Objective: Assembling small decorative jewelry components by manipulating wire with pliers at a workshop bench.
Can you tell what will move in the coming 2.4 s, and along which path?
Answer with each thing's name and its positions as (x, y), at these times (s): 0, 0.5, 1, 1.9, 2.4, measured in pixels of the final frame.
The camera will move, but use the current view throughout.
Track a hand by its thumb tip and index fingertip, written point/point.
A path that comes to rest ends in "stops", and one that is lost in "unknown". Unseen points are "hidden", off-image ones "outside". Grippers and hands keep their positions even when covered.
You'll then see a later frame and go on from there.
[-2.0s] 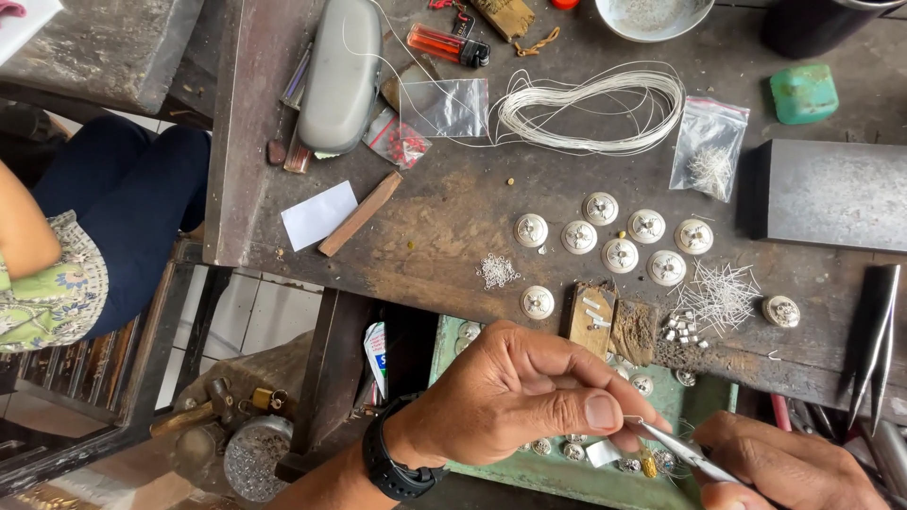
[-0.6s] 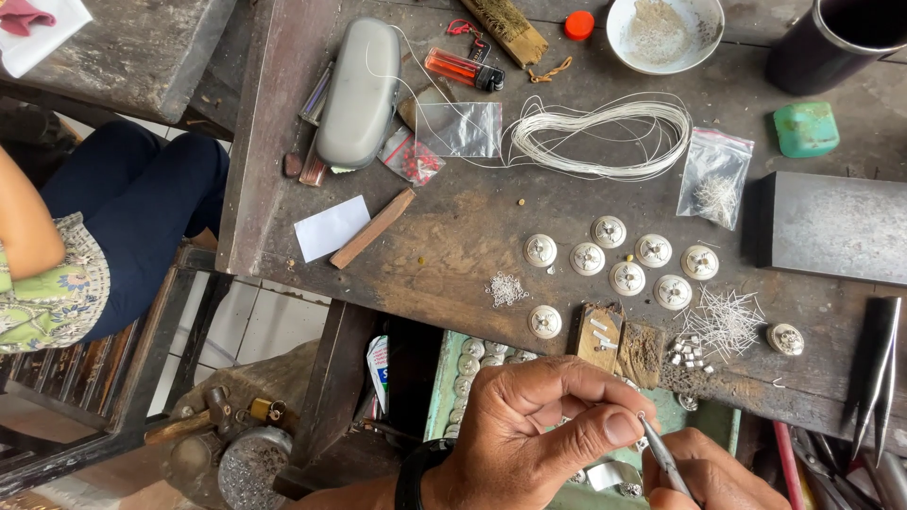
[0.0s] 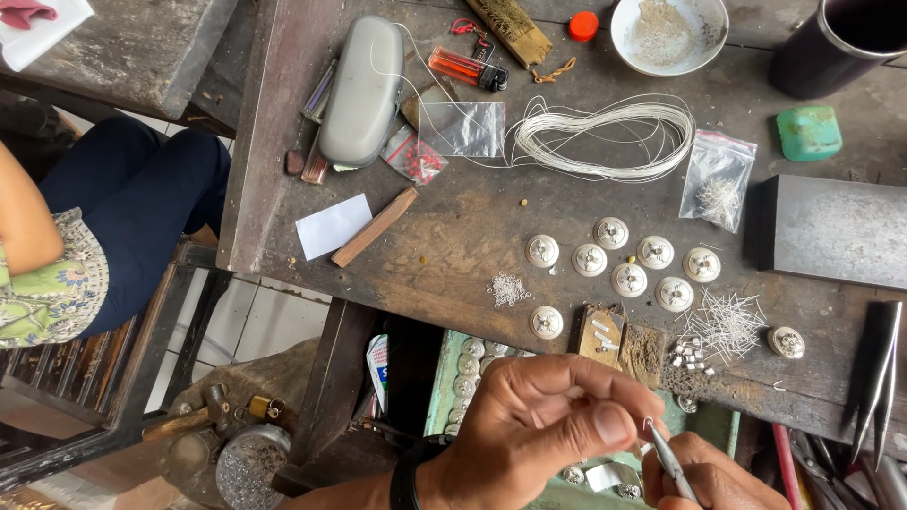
right hand: (657, 495)/outside (634, 487)/outside (643, 480)/outside (641, 478)/outside (650, 466)/outside

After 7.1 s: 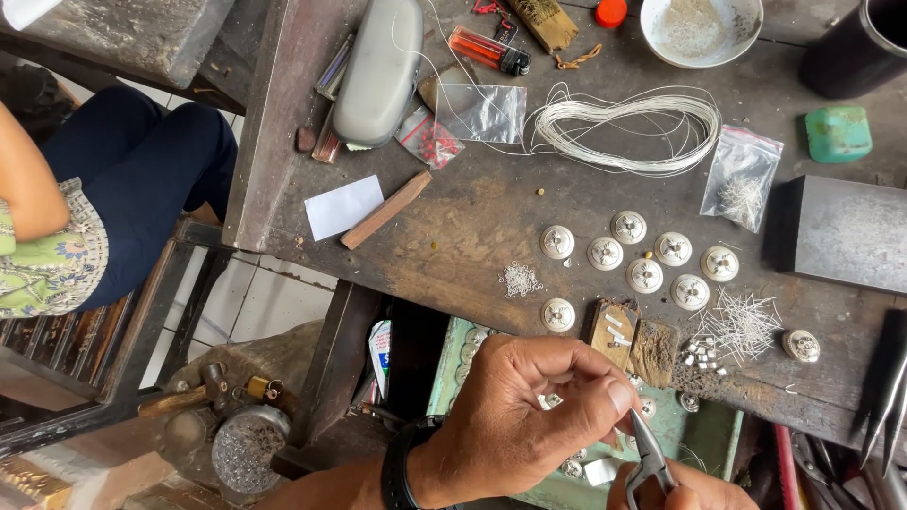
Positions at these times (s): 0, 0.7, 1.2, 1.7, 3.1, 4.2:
steel needle-nose pliers: hidden hidden (665, 450) (660, 446) (669, 447) (699, 471)
left hand: (627, 390)/(629, 417) (628, 392)/(627, 407) (620, 386)/(628, 400) (625, 390)/(633, 399) (636, 397)/(641, 402) (670, 430)/(681, 409)

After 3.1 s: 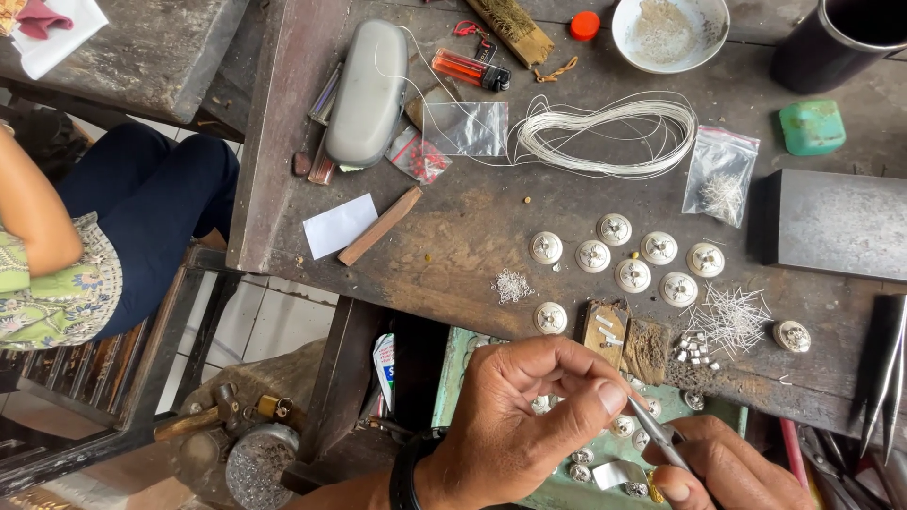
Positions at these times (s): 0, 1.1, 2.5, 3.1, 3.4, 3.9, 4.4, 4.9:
steel needle-nose pliers: (663, 442) (691, 463) (674, 464) (651, 445) (657, 441) (658, 446) outside (819, 430)
left hand: (618, 391)/(626, 397) (650, 422)/(661, 401) (650, 413)/(655, 402) (593, 361)/(587, 337) (530, 304)/(535, 284) (510, 279)/(519, 263) (644, 390)/(652, 380) (680, 427)/(673, 428)
right hand: (666, 465)/(652, 471) (683, 456)/outside (656, 468)/outside (654, 458)/(641, 464) (656, 459)/(644, 496) (666, 447)/(647, 500) (867, 427)/(846, 415) (822, 461)/(874, 507)

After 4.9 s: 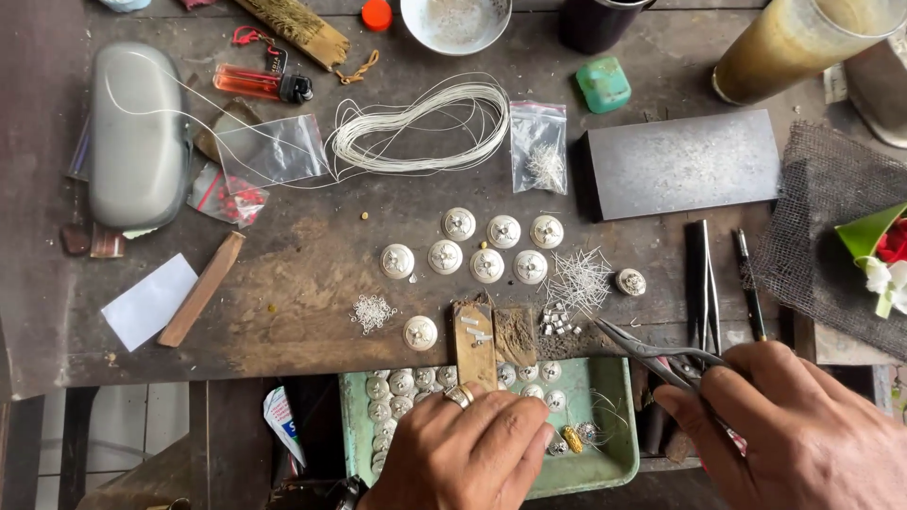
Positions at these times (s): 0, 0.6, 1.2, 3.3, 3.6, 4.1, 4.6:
steel needle-nose pliers: (663, 361) (660, 367) (642, 446) (527, 453) (548, 428) (543, 438) (536, 450)
short silver wire piece: hidden hidden (567, 408) (482, 433) (496, 414) (468, 450) (492, 433)
left hand: (541, 414)/(535, 417) (543, 417)/(540, 418) (531, 439)/(534, 401) (444, 455)/(458, 443) (444, 456)/(457, 437) (454, 449)/(463, 441) (453, 458)/(465, 441)
right hand: (669, 391)/(714, 414) (677, 402)/(720, 433) (686, 485)/outside (530, 496)/outside (541, 449)/(553, 436) unknown

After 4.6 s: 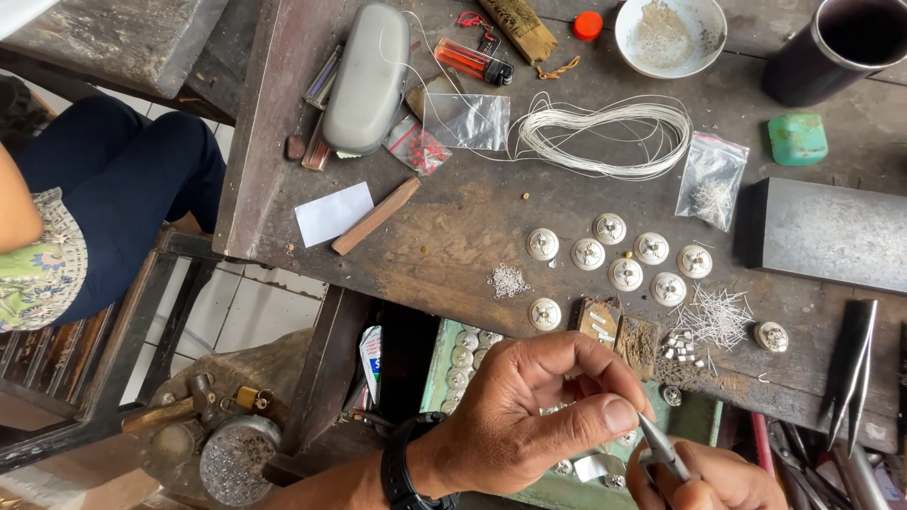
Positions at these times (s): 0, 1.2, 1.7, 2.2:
left hand: (626, 412)/(633, 405) (629, 413)/(632, 410) (633, 424)/(641, 422) (636, 428)/(651, 423)

